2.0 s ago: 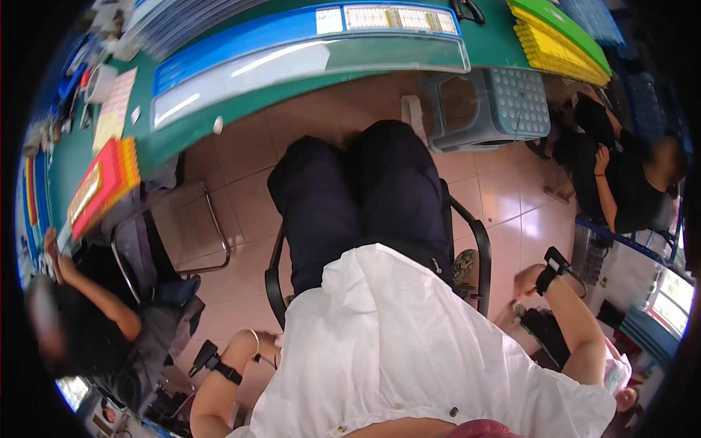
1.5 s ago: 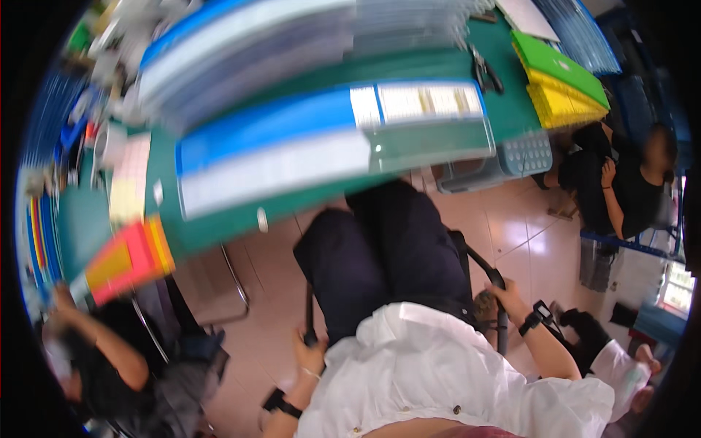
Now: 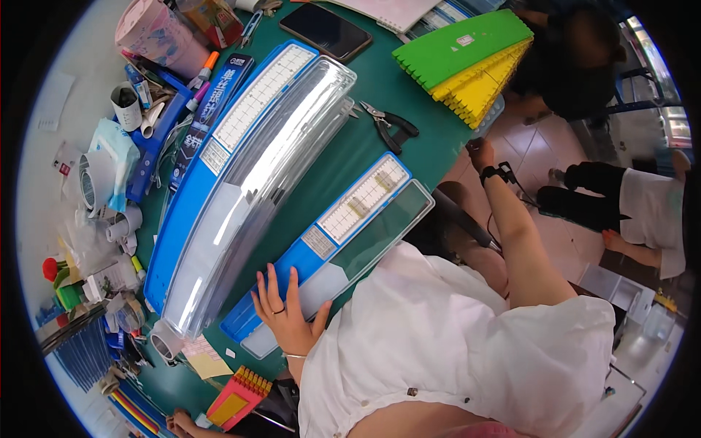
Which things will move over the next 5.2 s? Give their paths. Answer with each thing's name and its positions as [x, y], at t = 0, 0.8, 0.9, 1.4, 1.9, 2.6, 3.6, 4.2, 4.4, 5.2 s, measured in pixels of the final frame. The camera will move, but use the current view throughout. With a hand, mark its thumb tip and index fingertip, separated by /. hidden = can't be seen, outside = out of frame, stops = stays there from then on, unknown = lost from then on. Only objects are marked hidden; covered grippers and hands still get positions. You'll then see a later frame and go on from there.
small black-handled pliers: [389, 124] [389, 124] [389, 124] [389, 124] [401, 134] [389, 189] [361, 195] stops
long blue fishing hook case with clear lid: [326, 254] [317, 271] [315, 278] [318, 281] [318, 281] [317, 287] [325, 286] stops
left hand: [330, 299]/[292, 270] [341, 304]/[294, 278] [342, 310]/[295, 285] [313, 266]/[295, 253] [322, 232]/[315, 231] [376, 283]/[322, 239] [359, 276]/[333, 239] stops
right hand: [467, 143]/[472, 143] [507, 125]/[512, 114] [461, 141]/[465, 121] [413, 131]/[425, 82] [395, 158]/[389, 105] [375, 201]/[390, 168] [348, 194]/[364, 188] [353, 189]/[371, 185] [352, 191]/[370, 188] [349, 191]/[364, 188]

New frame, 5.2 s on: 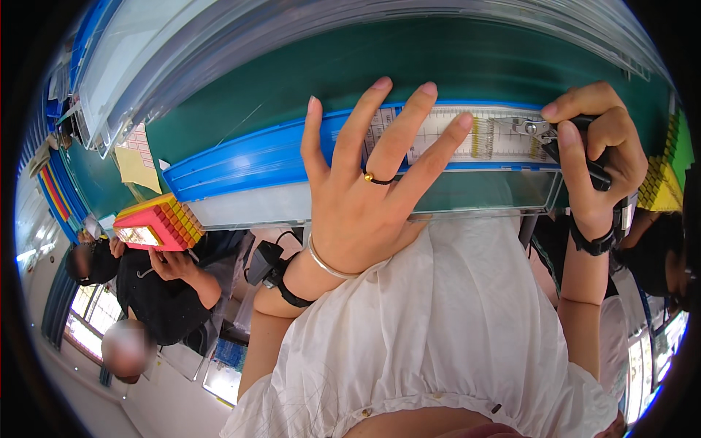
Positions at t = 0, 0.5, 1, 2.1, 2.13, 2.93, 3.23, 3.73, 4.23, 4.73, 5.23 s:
small black-handled pliers: [553, 136] [553, 138] [554, 140] [576, 170] [578, 172] [598, 169] [598, 169] [596, 142] stops
long blue fishing hook case with clear lid: [372, 163] [371, 164] [373, 165] [373, 154] [373, 154] [373, 154] [373, 154] [373, 154] [385, 161] stops
left hand: [422, 184]/[463, 132] [420, 184]/[464, 131] [423, 185]/[463, 136] [449, 109]/[439, 109] [472, 115]/[465, 116] [517, 156]/[521, 155] [516, 155]/[524, 153] [494, 228]/[526, 131] [487, 220]/[516, 136] [486, 216]/[517, 135] [485, 214]/[510, 133]
right hand: [563, 120]/[594, 155] [566, 125]/[591, 156] [568, 124]/[592, 158] [593, 164]/[604, 158] [595, 167]/[604, 160] [608, 176]/[614, 167] [609, 176]/[615, 170] [592, 147]/[618, 155] [603, 141]/[620, 160] stops

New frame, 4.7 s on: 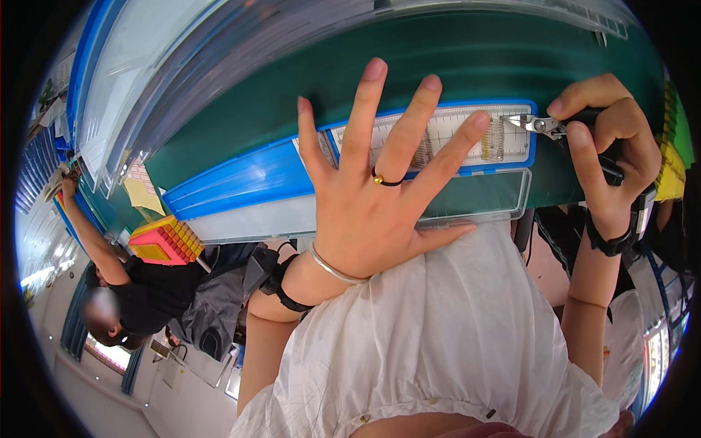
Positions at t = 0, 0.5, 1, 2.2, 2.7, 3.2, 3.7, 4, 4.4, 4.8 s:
small black-handled pliers: [562, 130] [563, 129] [563, 132] [564, 129] [602, 141] [600, 112] [579, 141] [568, 149] [567, 150] [573, 149]
long blue fishing hook case with clear lid: [350, 173] [350, 174] [350, 173] [352, 174] [343, 176] [326, 184] [329, 188] [339, 182] [353, 179] [356, 178]
left hand: [456, 221]/[474, 132] [455, 219]/[466, 130] [452, 220]/[467, 134] [455, 219]/[461, 127] [458, 234]/[460, 118] [406, 223]/[383, 136] [426, 221]/[445, 132] [423, 204]/[472, 132] [433, 205]/[478, 133] [435, 206]/[479, 130]
right hand: [574, 124]/[600, 148] [573, 122]/[600, 143] [575, 119]/[601, 143] [581, 115]/[605, 142] [604, 161]/[640, 132] [578, 109]/[636, 107] [582, 134]/[612, 138] [565, 138]/[600, 148] [570, 148]/[611, 156] [578, 146]/[614, 158]

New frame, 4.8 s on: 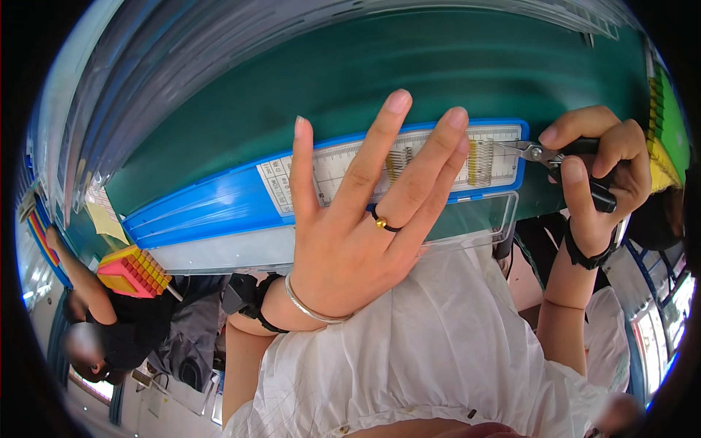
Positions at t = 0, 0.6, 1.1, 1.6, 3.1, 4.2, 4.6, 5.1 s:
small black-handled pliers: [558, 160] [555, 161] [589, 192] [674, 216] hidden [387, 333] [354, 332] [352, 335]
long blue fishing hook case with clear lid: [323, 204] [323, 204] [309, 198] [278, 179] [272, 184] stops
left hand: [409, 227]/[456, 145] [405, 225]/[452, 146] [400, 229]/[424, 141] [394, 209]/[431, 133] [551, 356]/[557, 354] [133, 250]/[128, 251] [134, 236]/[129, 239] [133, 234]/[123, 245]
right hand: [563, 157]/[600, 165] [560, 162]/[597, 164] [586, 192]/[614, 187] [677, 203]/[680, 199] unknown

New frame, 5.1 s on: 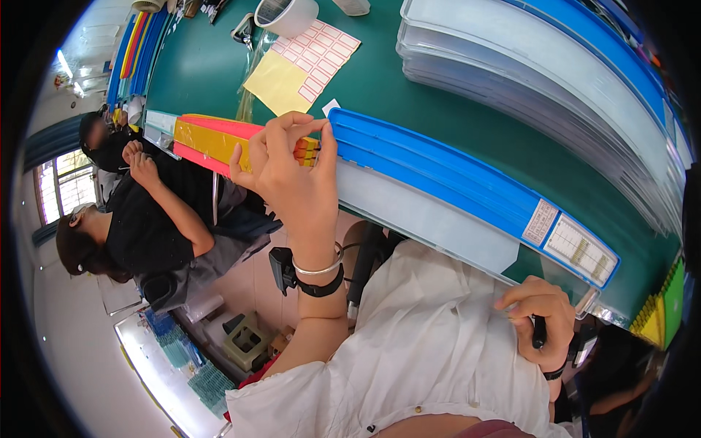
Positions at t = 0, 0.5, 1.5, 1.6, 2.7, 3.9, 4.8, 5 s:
small black-handled pliers: [538, 328] [535, 328] [537, 326] [537, 326] [582, 320] [614, 264] stops
long blue fishing hook case with clear lid: [473, 206] [473, 206] [473, 206] [473, 206] [473, 206] [473, 206] [480, 237] [482, 237]
left hand: [328, 128]/[310, 123] [327, 128]/[305, 127] [326, 129]/[307, 135] [326, 128]/[306, 135] [445, 166]/[445, 154] [570, 229]/[578, 220] [525, 307]/[573, 248] [527, 306]/[572, 249]
right hand: [498, 312]/[515, 311] [497, 311]/[512, 311] [498, 310]/[514, 309] [498, 310]/[514, 309] [565, 287]/[576, 278] [601, 277]/[629, 270] [624, 265]/[632, 273] [624, 264]/[632, 274]

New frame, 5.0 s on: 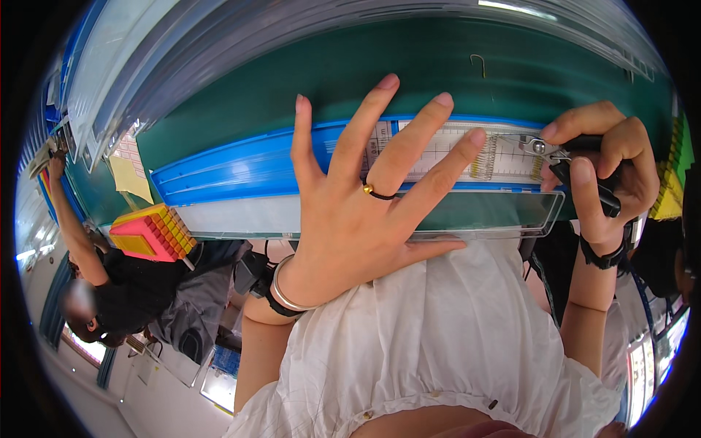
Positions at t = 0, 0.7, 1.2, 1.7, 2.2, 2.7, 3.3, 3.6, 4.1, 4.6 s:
small black-handled pliers: [561, 157] [556, 154] [555, 155] [552, 156] [594, 170] [603, 179] [610, 194] [602, 200] [600, 167] [600, 167]
long blue fishing hook case with clear lid: [359, 178] [362, 178] [366, 176] [365, 177] [375, 175] [375, 175] [375, 175] [375, 175] [375, 175] [380, 182]
left hand: [446, 243]/[471, 152] [447, 234]/[459, 137] [445, 234]/[464, 142] [442, 235]/[462, 143] [427, 129]/[428, 115] [440, 138]/[442, 130] [516, 182]/[536, 175] [516, 183]/[535, 175] [502, 255]/[536, 144] [489, 246]/[521, 153]
right hand: [578, 154]/[604, 164] [573, 152]/[600, 168] [573, 152]/[603, 167] [572, 152]/[599, 167] [605, 171]/[631, 176] [615, 180]/[635, 186] [628, 206]/[640, 191] [625, 217]/[633, 194] [614, 177]/[633, 173] [617, 164]/[634, 174]

